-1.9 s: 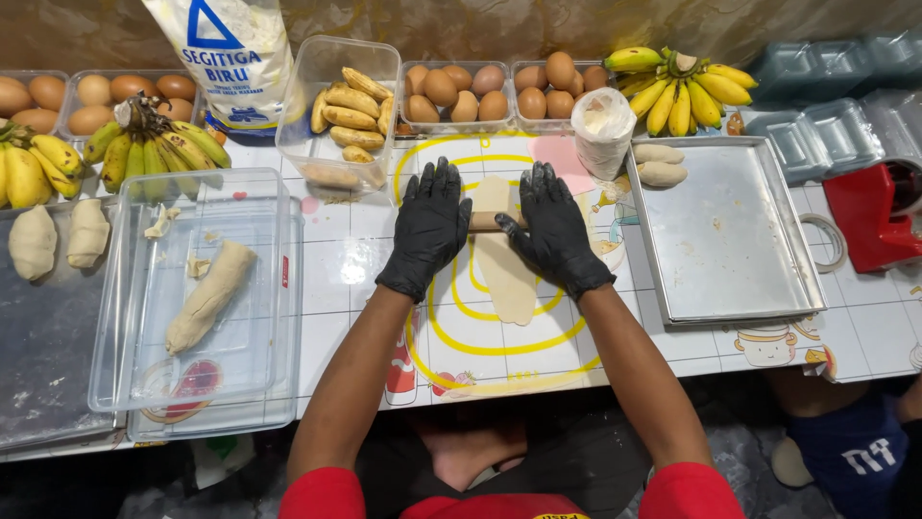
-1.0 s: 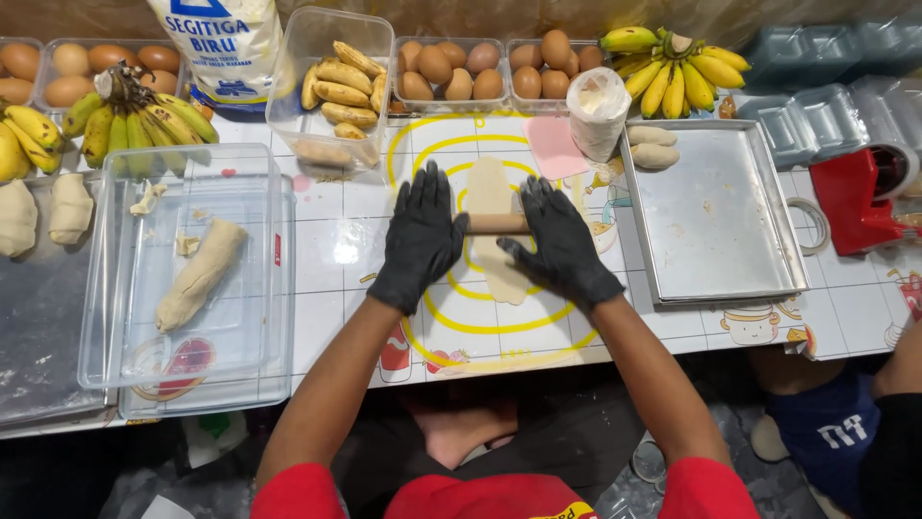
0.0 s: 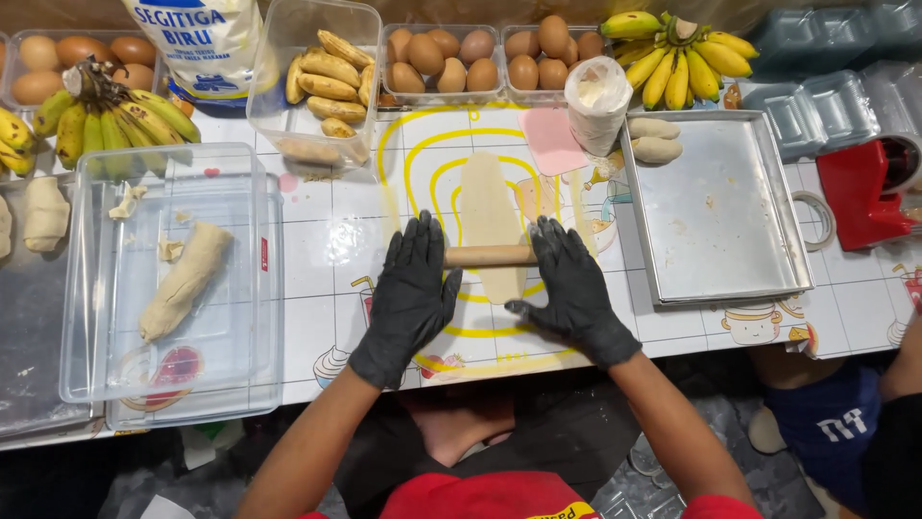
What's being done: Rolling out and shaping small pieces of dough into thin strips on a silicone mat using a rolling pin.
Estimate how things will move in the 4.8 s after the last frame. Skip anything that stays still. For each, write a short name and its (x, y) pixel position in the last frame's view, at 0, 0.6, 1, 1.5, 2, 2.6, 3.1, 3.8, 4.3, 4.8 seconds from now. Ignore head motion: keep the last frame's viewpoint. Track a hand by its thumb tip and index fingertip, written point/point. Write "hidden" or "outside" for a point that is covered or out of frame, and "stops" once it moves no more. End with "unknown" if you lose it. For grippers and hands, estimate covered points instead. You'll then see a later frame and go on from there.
wooden rolling pin: (490, 255) (491, 268) (491, 277) (488, 280) (487, 296) (488, 318) (488, 167) (462, 106) stops
pink dough scraper: (553, 140) (553, 140) (553, 140) (553, 140) (553, 140) (553, 140) (553, 140) (553, 140) (552, 140) (569, 174)
left hand: (460, 271)/(440, 222) (462, 287)/(446, 240) (462, 293)/(444, 250) (462, 296)/(444, 250) (463, 323)/(443, 273) (457, 357)/(444, 300) (441, 193)/(438, 139) (453, 205)/(444, 163) (451, 208)/(442, 166) (456, 203)/(458, 161)
right hand: (503, 312)/(531, 228) (503, 325)/(528, 242) (504, 338)/(530, 251) (504, 340)/(529, 251) (502, 368)/(530, 273) (531, 336)/(532, 300) (540, 181)/(534, 154) (537, 156)/(558, 127) (532, 166)/(570, 159) (584, 178)/(592, 165)

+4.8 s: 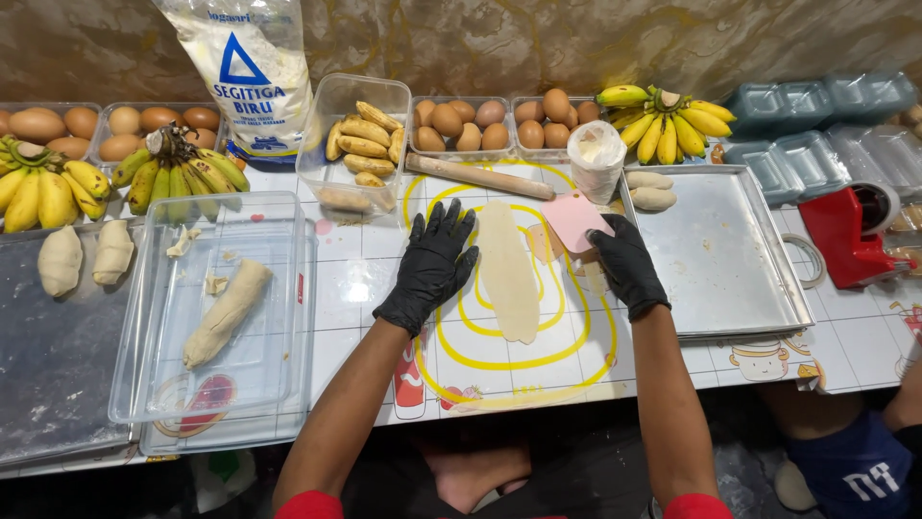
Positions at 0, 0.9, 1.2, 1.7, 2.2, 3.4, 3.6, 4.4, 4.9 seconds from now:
pink dough scraper: (575, 222) (546, 189) (535, 196) (522, 200) (519, 199) (507, 201) (509, 199) (516, 237) (512, 235)
left hand: (472, 248)/(473, 211) (503, 245)/(503, 210) (504, 241)/(506, 210) (504, 242)/(508, 209) (506, 241)/(508, 209) (508, 244)/(510, 212) (508, 243)/(511, 211) (505, 255)/(504, 220) (506, 254)/(504, 218)
right hand: (588, 228)/(595, 217) (552, 191)/(571, 165) (550, 214)/(555, 185) (535, 219)/(546, 191) (530, 221)/(546, 191) (507, 217)/(522, 172) (512, 211)/(527, 166) (531, 259)/(540, 231) (530, 256)/(543, 221)

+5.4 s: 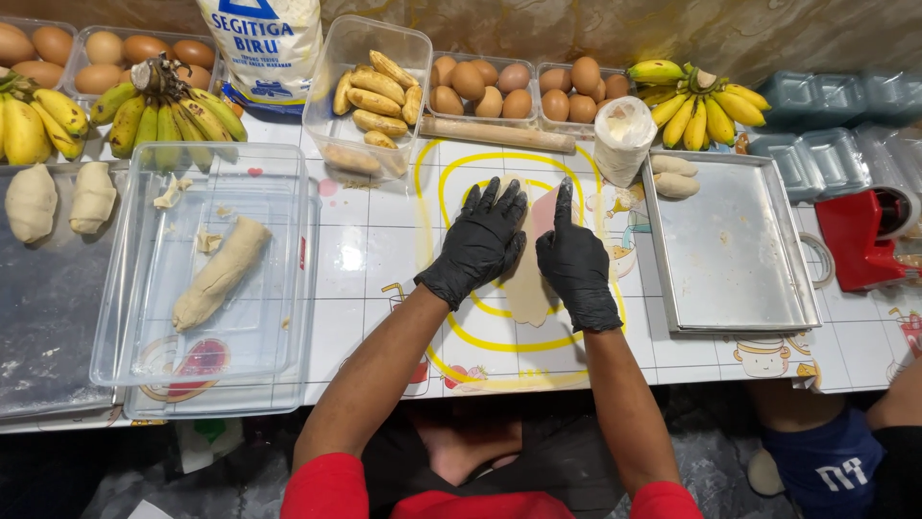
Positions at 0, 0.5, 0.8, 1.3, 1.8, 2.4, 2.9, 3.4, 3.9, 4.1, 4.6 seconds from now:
pink dough scraper: (546, 215) (544, 215) (546, 221) (559, 261) (552, 261) (552, 260) (549, 282) (551, 210) (600, 219) (615, 252) (620, 253)
left hand: (524, 233)/(525, 196) (526, 240)/(527, 200) (526, 240)/(527, 201) (524, 240)/(527, 201) (525, 240)/(527, 200) (525, 240)/(527, 200) (524, 240)/(526, 201) (508, 218)/(511, 183) (491, 204)/(494, 172) stops
right hand: (547, 236)/(554, 222) (538, 237)/(552, 205) (545, 240)/(568, 193) (551, 279)/(567, 246) (550, 284)/(563, 254) (545, 292)/(559, 266) (545, 309)/(557, 287) (554, 228)/(571, 190) (601, 220)/(627, 196) (622, 252)/(650, 227) (544, 272)/(545, 251)

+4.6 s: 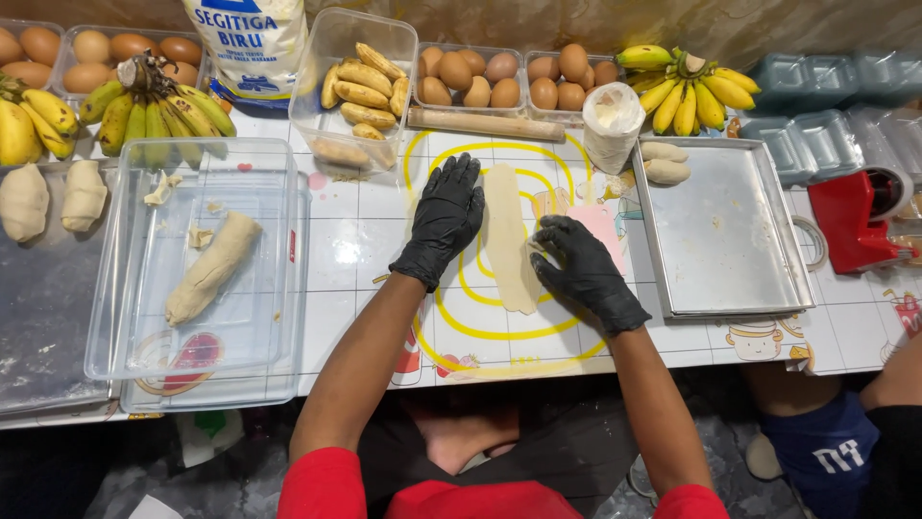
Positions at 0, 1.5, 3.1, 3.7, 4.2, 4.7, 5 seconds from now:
pink dough scraper: (596, 234) (596, 234) (596, 234) (596, 234) (591, 248) (520, 183) (507, 186)
left hand: (478, 191)/(479, 160) (478, 180)/(486, 158) (386, 175)/(380, 166) (280, 213)/(296, 144) (470, 205)/(479, 171) stops
right hand: (534, 262)/(535, 241) (535, 293)/(535, 267) (535, 184)/(530, 169) (570, 201)/(586, 173) (563, 240)/(588, 195) (526, 169)/(551, 129) (514, 170)/(537, 133)

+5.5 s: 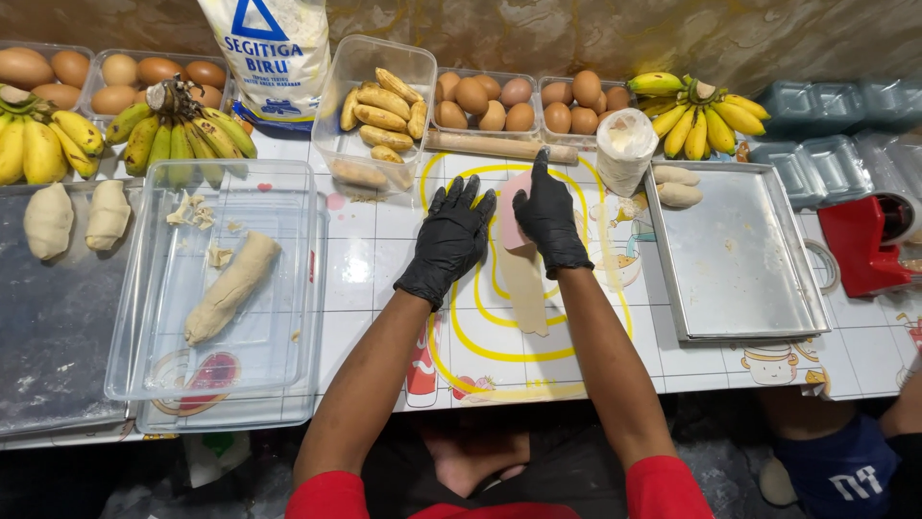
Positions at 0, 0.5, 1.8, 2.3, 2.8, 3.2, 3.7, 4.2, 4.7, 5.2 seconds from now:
pink dough scraper: (514, 212) (505, 215) (598, 225) (607, 224) (606, 228) (609, 231) (590, 230) (586, 226) (591, 219) hidden
left hand: (482, 225)/(494, 192) (484, 226)/(494, 193) (491, 227)/(504, 205) (491, 265)/(500, 251) (491, 325)/(502, 311) (287, 268)/(288, 257) (514, 291)/(512, 247) (546, 227)/(529, 180) (550, 322)/(537, 249) (547, 347)/(555, 285)
right hand: (518, 193)/(538, 157) (514, 196)/(525, 162) (601, 203)/(640, 170) (599, 205)/(638, 175) (597, 208)/(632, 177) (598, 212)/(629, 182) (575, 214)/(603, 194) (576, 214)/(603, 190) (588, 208)/(609, 183) (549, 175)/(549, 152)

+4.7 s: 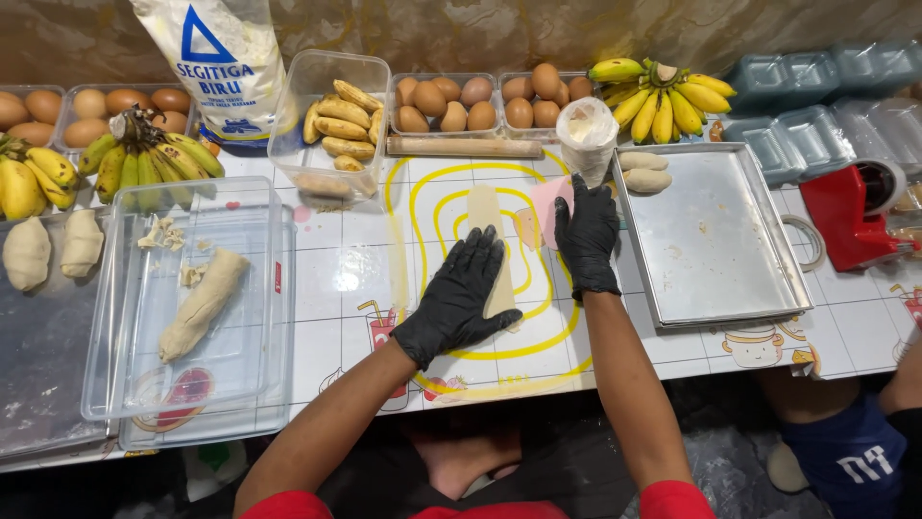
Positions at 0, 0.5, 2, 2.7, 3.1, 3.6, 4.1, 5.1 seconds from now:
wooden rolling pin: (465, 147) (466, 149) (485, 208) (483, 198) (480, 219) (479, 227) (480, 232) (484, 247)
left hand: (518, 317)/(501, 245) (513, 342)/(520, 279) (458, 223)/(447, 184) (456, 202)/(437, 164) (453, 242)/(437, 196) (448, 255)/(436, 203) (451, 273)/(436, 210) (459, 299)/(434, 229)
right hand: (559, 200)/(577, 173) (513, 170)/(511, 147) (517, 225)/(517, 182) (506, 218)/(514, 172) (516, 255)/(519, 206) (518, 265)/(518, 220) (504, 275)/(518, 215) (502, 289)/(523, 222)

